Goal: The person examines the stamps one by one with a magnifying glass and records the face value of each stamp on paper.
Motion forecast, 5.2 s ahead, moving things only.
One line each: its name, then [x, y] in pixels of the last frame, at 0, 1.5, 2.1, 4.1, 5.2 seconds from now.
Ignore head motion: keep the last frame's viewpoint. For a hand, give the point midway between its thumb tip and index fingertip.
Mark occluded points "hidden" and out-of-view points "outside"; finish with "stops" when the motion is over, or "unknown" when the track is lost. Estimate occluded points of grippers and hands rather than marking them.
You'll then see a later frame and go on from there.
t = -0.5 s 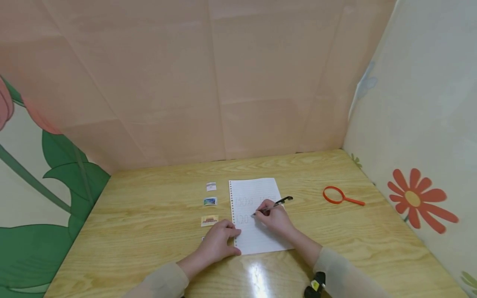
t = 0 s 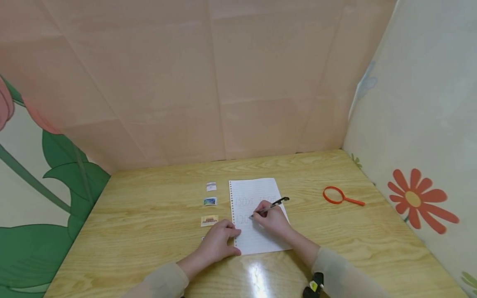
black pen: [269, 208] [271, 208] [273, 208] [290, 214] [300, 211]
right hand: [264, 215] [266, 217] [267, 215] [285, 204] [300, 193]

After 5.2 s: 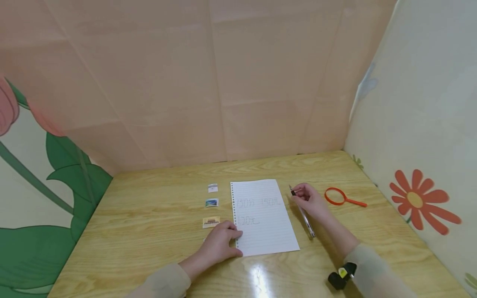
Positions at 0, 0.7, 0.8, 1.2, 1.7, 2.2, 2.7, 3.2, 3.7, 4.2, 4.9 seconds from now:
black pen: [302, 212] [309, 204] stops
left hand: [251, 244] [251, 244] [251, 244] [252, 244] [252, 244] [252, 240] [242, 215] [223, 194] [221, 189] stops
right hand: [302, 194] [311, 188] [311, 188] [309, 190] [311, 192] [314, 190] [336, 190] [355, 192] [358, 195] [358, 197] [358, 199]

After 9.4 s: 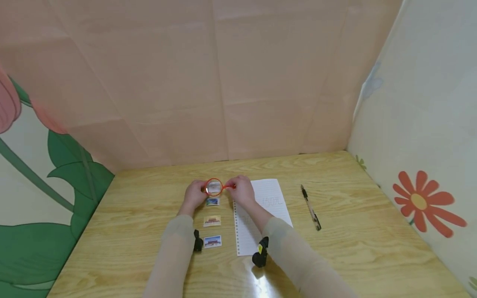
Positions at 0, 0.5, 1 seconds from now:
red magnifying glass: [222, 187] [237, 187] hidden
right hand: [235, 188] [251, 187] unknown

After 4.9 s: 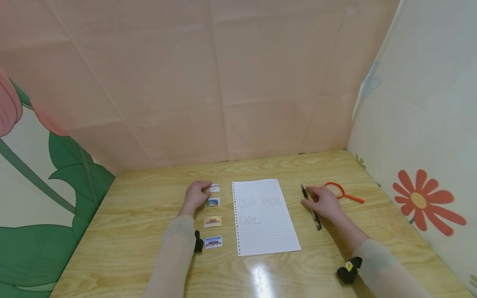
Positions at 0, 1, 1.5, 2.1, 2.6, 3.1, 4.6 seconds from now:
black pen: [311, 207] [316, 201] [315, 201] [313, 208] [304, 207] [308, 198] [292, 206]
right hand: [313, 195] [316, 196] [317, 194] [314, 193] [305, 192] [298, 194] [284, 214]

